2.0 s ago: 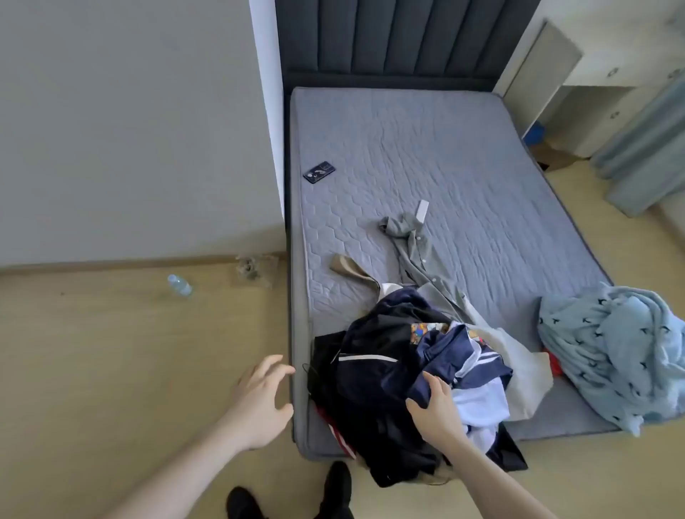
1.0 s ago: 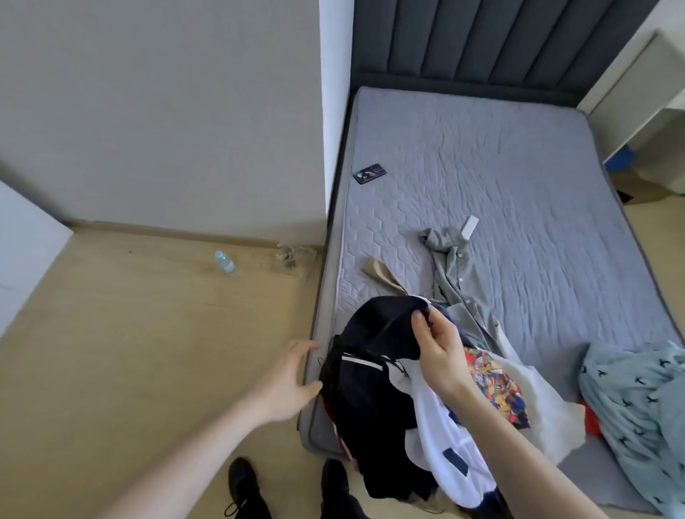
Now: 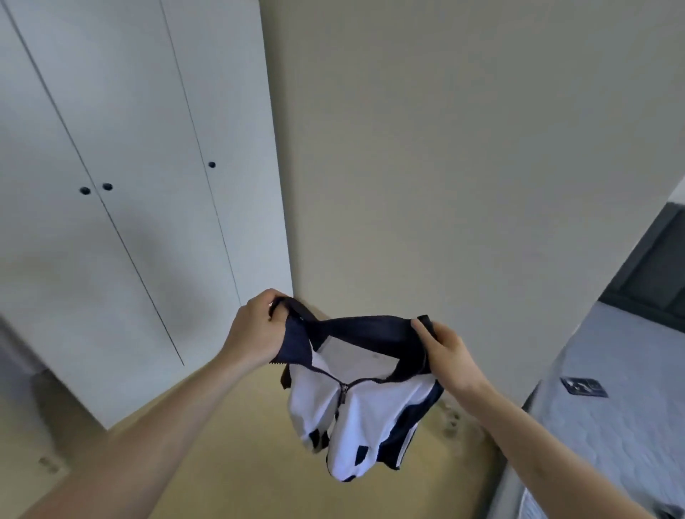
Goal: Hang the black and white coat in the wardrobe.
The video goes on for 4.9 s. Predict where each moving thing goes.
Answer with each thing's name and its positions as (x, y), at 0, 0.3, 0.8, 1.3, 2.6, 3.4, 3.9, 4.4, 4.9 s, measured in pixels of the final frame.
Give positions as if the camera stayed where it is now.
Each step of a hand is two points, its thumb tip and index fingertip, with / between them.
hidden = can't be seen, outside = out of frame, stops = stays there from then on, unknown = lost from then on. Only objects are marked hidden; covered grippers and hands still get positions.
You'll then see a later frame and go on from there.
black and white jacket: (355, 401) (270, 360) (225, 279) (198, 231) (143, 228) (131, 248) (148, 245) (225, 236) (266, 225)
left white wardrobe door: (70, 246) (70, 246) (70, 246) (70, 246) outside outside outside stops
middle white wardrobe door: (150, 182) (150, 182) (150, 182) (150, 182) (150, 182) (127, 145) (149, 142) (202, 140) (230, 142)
left hand: (279, 302)/(292, 305) (213, 271)/(224, 279) (163, 249)/(163, 258) (102, 208)/(97, 207) (78, 206)/(85, 195) outside (2, 286)/outside (161, 224)/(157, 220) (214, 226)/(208, 225)
right hand: (412, 319)/(405, 344) (293, 311)/(309, 313) (237, 218)/(251, 226) (183, 193)/(194, 199) (115, 176)/(113, 173) (108, 190)/(101, 186) (129, 198)/(127, 194) (218, 195)/(214, 190) (257, 188)/(257, 176)

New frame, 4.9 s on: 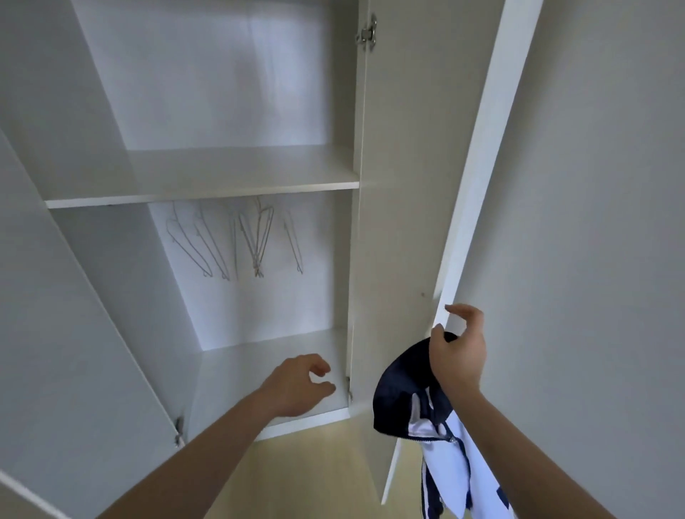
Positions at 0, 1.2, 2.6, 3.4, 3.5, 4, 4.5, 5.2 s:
black and white jacket: (433, 433) (230, 368) (176, 324) (127, 305) (126, 310) (112, 350) (92, 371) (97, 332)
middle white wardrobe door: (417, 225) (187, 207) stops
white wire hanger: (186, 242) (186, 242) (186, 242) (177, 247) (173, 246) (161, 269) (195, 295) (173, 313)
left hand: (335, 384)/(329, 369) (248, 395)/(251, 408) (123, 281)/(129, 278) (84, 266)/(94, 265) (82, 270)/(94, 274) (66, 300)/(76, 300) (54, 305)/(61, 311) (97, 251)/(110, 257)
right hand: (441, 331)/(449, 310) (217, 316)/(218, 306) (201, 275)/(204, 271) (185, 252)/(184, 253) (182, 248)/(178, 250) (197, 281)/(204, 292) (237, 310)/(254, 323) (210, 317)/(233, 328)

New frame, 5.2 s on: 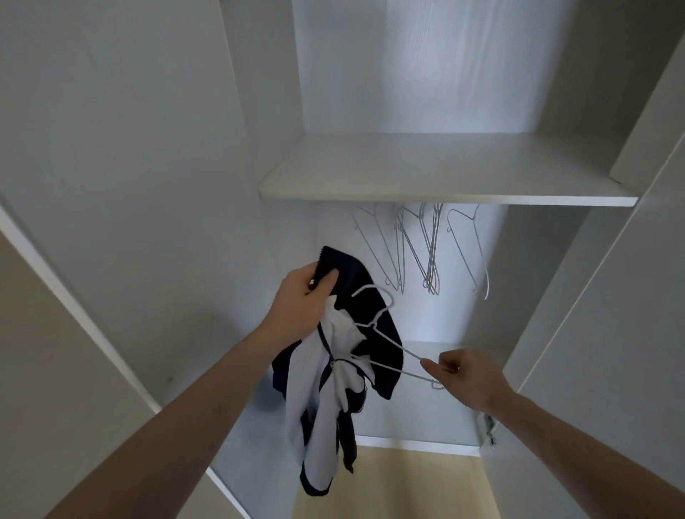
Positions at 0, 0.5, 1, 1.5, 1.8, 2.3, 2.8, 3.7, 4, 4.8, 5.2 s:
black and white jacket: (330, 369) (320, 401) (316, 374) (322, 366) (347, 378) (364, 362) (361, 373) (381, 372) (382, 371) (364, 347) (360, 357)
white wire hanger: (383, 345) (386, 354) (403, 327) (408, 306) (383, 285) (383, 266) (388, 269) (392, 287) (382, 219) (383, 231) (379, 237)
left hand: (333, 268)/(345, 277) (337, 332)/(357, 298) (342, 277)/(339, 285) (341, 256)/(332, 268) (320, 265)/(296, 285) (310, 250)/(307, 263) (318, 258)/(315, 279) (336, 283)/(318, 301) (350, 279)/(337, 301) (353, 269)/(339, 297) (348, 274)/(347, 290)
right hand: (424, 358)/(453, 380) (420, 374)/(455, 403) (481, 367)/(464, 370) (407, 370)/(406, 372) (482, 326)/(478, 329) (512, 318)/(501, 323) (494, 327)/(486, 330) (506, 280)/(494, 287) (405, 274)/(397, 264) (378, 354)/(385, 351) (368, 358)/(370, 362)

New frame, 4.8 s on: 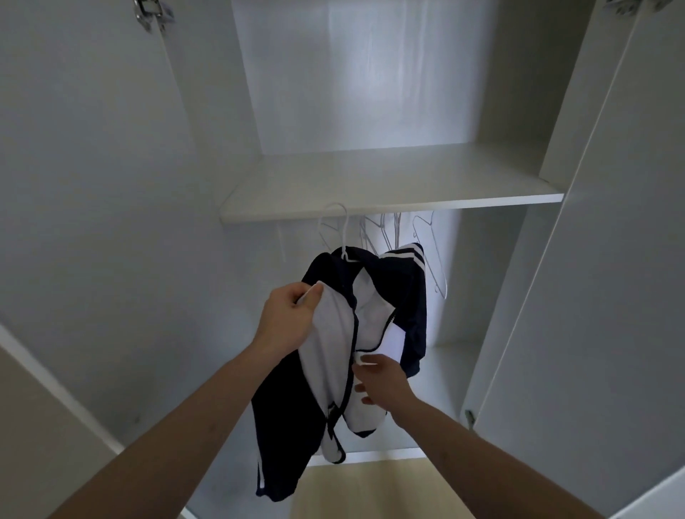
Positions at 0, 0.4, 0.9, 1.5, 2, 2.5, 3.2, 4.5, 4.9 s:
black and white jacket: (337, 358) (336, 367) (336, 370) (338, 411) (367, 419) (359, 398) (315, 390) (333, 364) (299, 340)
white wire hanger: (344, 244) (340, 250) (340, 252) (352, 289) (370, 297) (384, 285) (348, 299) (320, 249) (298, 237)
left hand: (319, 283)/(308, 312) (314, 289)/(315, 304) (312, 288)/(302, 301) (349, 387)/(330, 369) (363, 366)/(344, 372) (350, 379)/(335, 380) (297, 335)/(288, 337) (334, 281)/(329, 293) (296, 257)/(300, 262)
right hand: (352, 364)/(359, 360) (343, 369)/(345, 373) (343, 369)/(343, 378) (361, 347)/(362, 343) (358, 343)/(363, 337) (394, 304)/(399, 295) (390, 326)/(392, 298) (328, 303)/(328, 295) (332, 284)/(335, 269)

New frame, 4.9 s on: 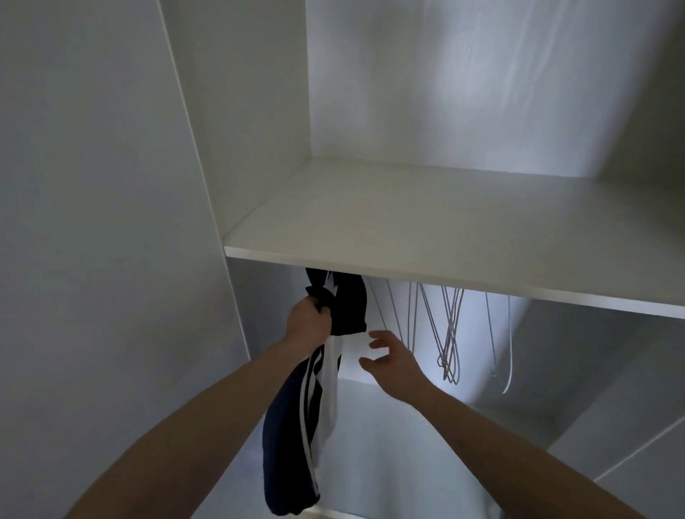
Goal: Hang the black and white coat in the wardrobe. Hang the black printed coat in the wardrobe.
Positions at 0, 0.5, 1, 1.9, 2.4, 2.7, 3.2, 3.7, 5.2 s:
black and white jacket: (310, 391) (322, 347) (326, 344) outside stops
white wire hanger: (383, 308) (383, 308) (375, 317) (385, 373) outside hidden hidden hidden hidden
left hand: (321, 306)/(324, 314) (324, 288)/(330, 292) (325, 298)/(326, 309) (340, 375)/(347, 362) outside outside unknown
right hand: (360, 359)/(368, 334) (385, 343)/(399, 317) (380, 331)/(376, 339) (405, 443)/(396, 451) outside unknown

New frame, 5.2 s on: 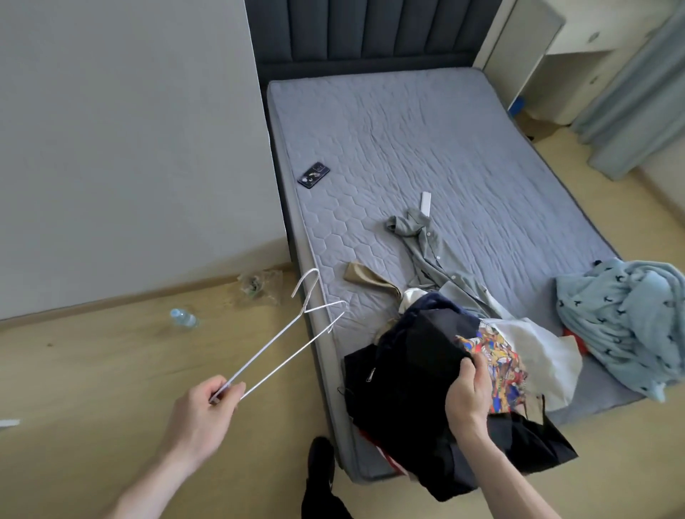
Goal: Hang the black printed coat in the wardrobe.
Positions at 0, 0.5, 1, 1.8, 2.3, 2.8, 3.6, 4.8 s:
black printed coat: (444, 396) outside outside outside outside hidden outside hidden
white wire hanger: (294, 334) (0, 402) outside hidden outside hidden hidden hidden
left hand: (239, 385)/(220, 408) outside outside unknown
right hand: (465, 360)/(455, 351) (179, 440)/(188, 405) outside outside outside unknown

